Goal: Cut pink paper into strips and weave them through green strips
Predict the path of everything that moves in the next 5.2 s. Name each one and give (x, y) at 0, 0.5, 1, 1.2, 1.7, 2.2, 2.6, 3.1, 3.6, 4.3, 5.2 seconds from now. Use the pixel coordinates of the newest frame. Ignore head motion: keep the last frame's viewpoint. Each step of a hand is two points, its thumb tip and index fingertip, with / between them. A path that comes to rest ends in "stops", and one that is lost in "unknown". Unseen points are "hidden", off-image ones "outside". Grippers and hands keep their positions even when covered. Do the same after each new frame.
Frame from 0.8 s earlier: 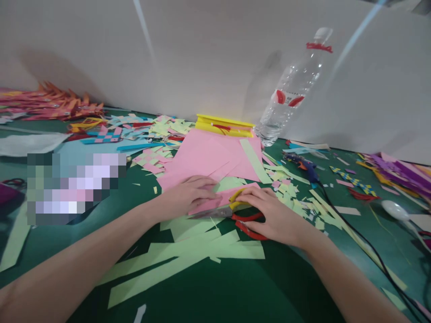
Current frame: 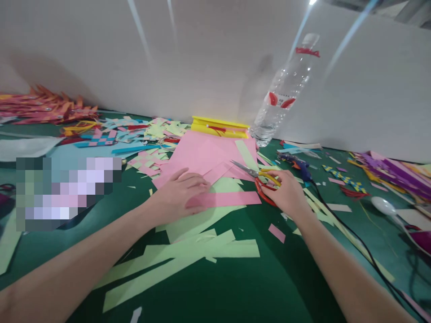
red and yellow scissors: (259, 178) (259, 178) (260, 178) (268, 180) stops
wide pink paper strip: (221, 199) (220, 198) (219, 196) (219, 196) (207, 184) (208, 181) (213, 182) (208, 182) (204, 159) (173, 194) (169, 181)
left hand: (206, 207)/(210, 191) (198, 194)/(204, 198) (197, 190)/(204, 193) (200, 188)/(203, 190) (184, 175)/(188, 178) (185, 175)/(191, 177) (185, 176)/(195, 180) (194, 185)/(195, 184) (208, 203)/(213, 203) (211, 208)/(211, 195) (201, 191)/(203, 187)
right hand: (261, 185)/(265, 176) (263, 184)/(268, 173) (276, 177)/(274, 170) (263, 179)/(254, 177) (222, 196)/(219, 191) (229, 185)/(225, 188) (237, 184)/(232, 184) (226, 190)/(225, 192) (235, 179)/(233, 180) (221, 197)/(218, 191) (226, 200)/(224, 185)

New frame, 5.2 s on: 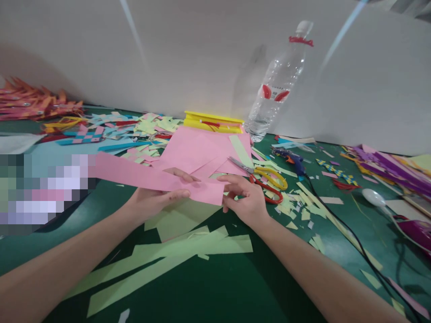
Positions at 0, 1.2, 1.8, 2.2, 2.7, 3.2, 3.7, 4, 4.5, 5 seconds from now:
wide pink paper strip: (156, 179) (155, 190) (161, 187) (151, 179) (149, 178) (150, 176) (164, 175) stops
left hand: (191, 188)/(194, 184) (192, 196)/(197, 175) (199, 197)/(199, 180) (199, 190)/(198, 185) (199, 188)/(198, 188) (198, 186)/(193, 187) (193, 178)/(189, 171) (192, 179)/(187, 174) stops
right hand: (218, 196)/(216, 181) (210, 199)/(210, 199) (211, 197)/(206, 198) (210, 195)/(216, 187) (207, 196)/(207, 198) (208, 196)/(210, 198) (213, 187)/(218, 191) (215, 185)/(218, 190) (215, 185)/(218, 192) (218, 181)/(219, 189)

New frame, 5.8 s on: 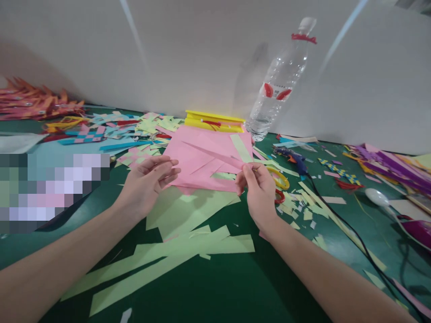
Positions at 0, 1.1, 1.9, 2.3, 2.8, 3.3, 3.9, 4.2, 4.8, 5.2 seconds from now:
wide pink paper strip: (213, 154) (187, 169) (227, 187) (236, 189) (238, 183) (242, 190) (247, 188) (251, 196) (254, 189) (253, 190)
left hand: (174, 163)/(170, 160) (175, 161)/(172, 160) (201, 187)/(200, 178) (201, 190)/(201, 180) (201, 190)/(201, 175) (202, 192)/(203, 179) (204, 195)/(203, 192) (206, 200)/(204, 201) (205, 200)/(205, 204) (206, 202)/(207, 201)
right hand: (245, 164)/(243, 171) (236, 168)/(235, 175) (208, 202)/(212, 180) (214, 191)/(215, 179) (218, 184)/(216, 174) (210, 197)/(210, 176) (211, 194)/(211, 183) (207, 201)/(206, 200) (209, 197)/(206, 203) (211, 195)/(211, 204)

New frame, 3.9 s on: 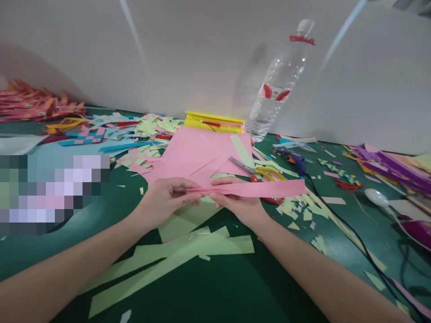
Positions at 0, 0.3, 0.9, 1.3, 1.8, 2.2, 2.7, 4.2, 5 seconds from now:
wide pink paper strip: (246, 189) (251, 197) (253, 190) (252, 190) (253, 191) (254, 191) (254, 190) (252, 189) (246, 186)
left hand: (203, 196)/(203, 193) (205, 201)/(204, 202) (205, 201)/(204, 205) (205, 203)/(207, 202) (206, 204)/(208, 205) (206, 204)/(208, 203) (206, 204)/(209, 203) (205, 199)/(207, 204) (200, 194)/(199, 196)
right hand: (210, 195)/(210, 184) (206, 202)/(206, 201) (208, 198)/(205, 204) (210, 196)/(210, 205) (209, 198)/(211, 205) (209, 197)/(214, 204) (209, 198)/(212, 205) (210, 194)/(211, 206) (216, 184)/(217, 191)

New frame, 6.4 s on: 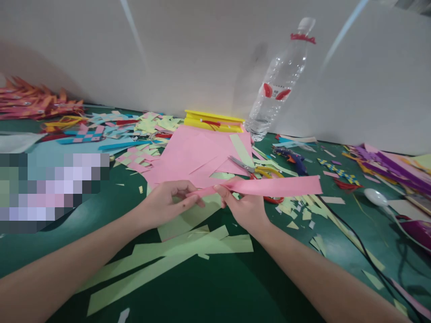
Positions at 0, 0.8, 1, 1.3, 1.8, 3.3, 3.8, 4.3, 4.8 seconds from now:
wide pink paper strip: (253, 187) (231, 175) (232, 175) (231, 175) (230, 176) (224, 174) (223, 175) stops
left hand: (204, 197)/(201, 203) (199, 193)/(198, 202) (201, 193)/(199, 203) (203, 196)/(200, 206) (204, 198)/(201, 208) (198, 193)/(192, 204) (196, 193)/(190, 202) stops
right hand: (215, 186)/(220, 194) (225, 173)/(226, 186) (226, 173)/(227, 186) (227, 173)/(228, 184) (227, 173)/(228, 185) (237, 165)/(239, 174) (241, 163)/(242, 172) (246, 159)/(250, 169) (248, 158)/(251, 167)

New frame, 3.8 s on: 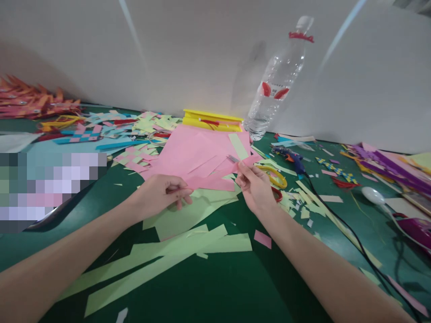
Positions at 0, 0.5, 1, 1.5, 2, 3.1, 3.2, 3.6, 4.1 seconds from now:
wide pink paper strip: (222, 174) (220, 174) (219, 174) (216, 176) (216, 176) (207, 170) (204, 166) (217, 152) (158, 186)
left hand: (194, 192)/(188, 202) (193, 190)/(186, 202) (193, 192)/(187, 203) (190, 190)/(184, 202) (191, 193)/(186, 203) (187, 175)/(186, 182) (178, 165)/(181, 167) (154, 149)/(156, 149) (199, 201)/(187, 212)
right hand: (240, 162)/(241, 171) (245, 158)/(248, 168) (246, 158)/(250, 166) (248, 157)/(249, 165) (251, 156)/(253, 167) (250, 155)/(250, 165) (248, 156)/(248, 165) (246, 157)/(247, 162) (206, 191)/(209, 193)

